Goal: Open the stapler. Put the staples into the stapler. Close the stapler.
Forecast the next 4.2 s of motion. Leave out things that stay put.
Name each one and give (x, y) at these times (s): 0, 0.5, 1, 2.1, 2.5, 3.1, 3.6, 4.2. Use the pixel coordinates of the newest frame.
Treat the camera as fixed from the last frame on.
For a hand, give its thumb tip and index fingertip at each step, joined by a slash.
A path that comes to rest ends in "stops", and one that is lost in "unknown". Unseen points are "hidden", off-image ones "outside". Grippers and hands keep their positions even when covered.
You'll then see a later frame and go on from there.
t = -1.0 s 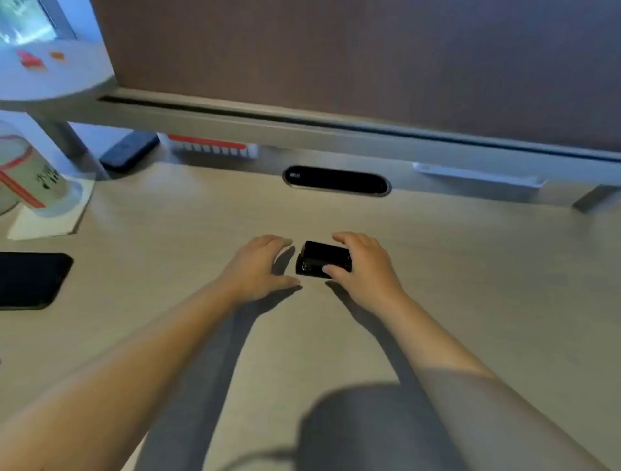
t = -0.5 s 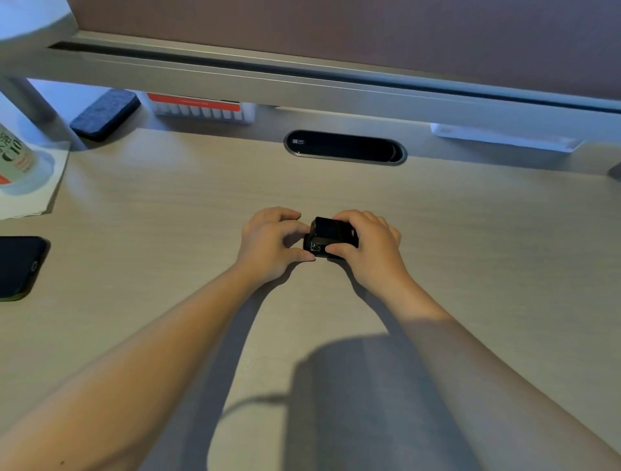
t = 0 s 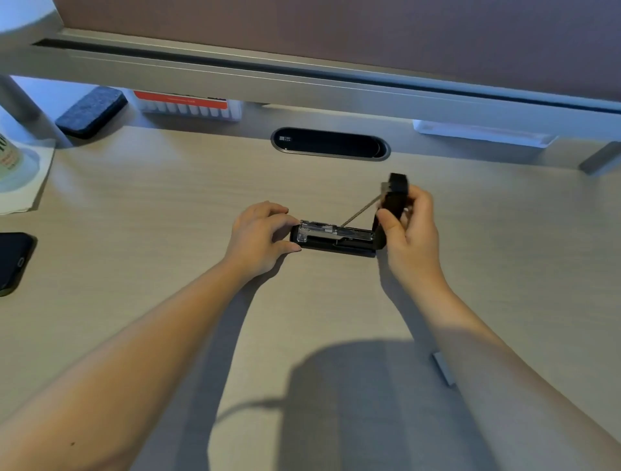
black stapler: (344, 236) (369, 254) (388, 299) (369, 377) (363, 380) (361, 394) (361, 401) (384, 405)
silver strip of staples: (443, 368) (443, 368) (443, 368) (356, 356) (352, 354) (347, 374) (338, 376) (336, 371)
left hand: (298, 244)/(296, 220) (315, 262)/(313, 240) (325, 300)/(325, 275) (317, 371)/(317, 339) (317, 374)/(319, 340) (316, 388)/(317, 350) (317, 396)/(319, 358) (316, 398)/(317, 362)
right hand: (380, 210)/(391, 184) (450, 242)/(475, 222) (461, 337)/(502, 309) (366, 371)/(361, 350) (361, 367)/(357, 347) (355, 394)/(352, 364) (348, 402)/(349, 377) (449, 405)/(527, 365)

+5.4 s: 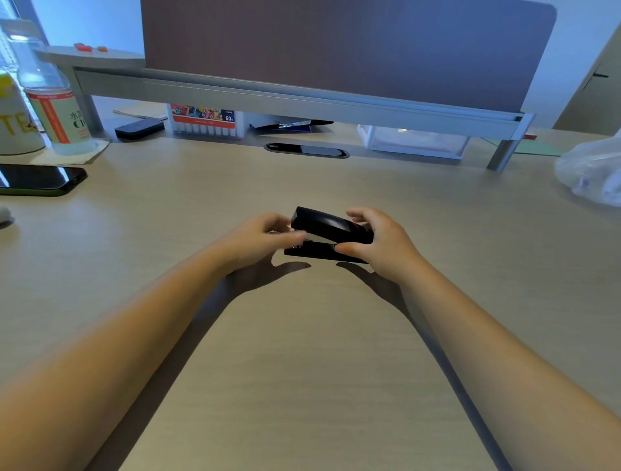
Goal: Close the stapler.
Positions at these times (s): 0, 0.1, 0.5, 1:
left hand: (306, 233)/(303, 227) (306, 209)/(305, 223) (309, 220)/(303, 224) (300, 245)/(289, 229)
right hand: (334, 242)/(341, 207) (338, 249)/(352, 211) (341, 252)/(358, 213) (351, 249)/(361, 238)

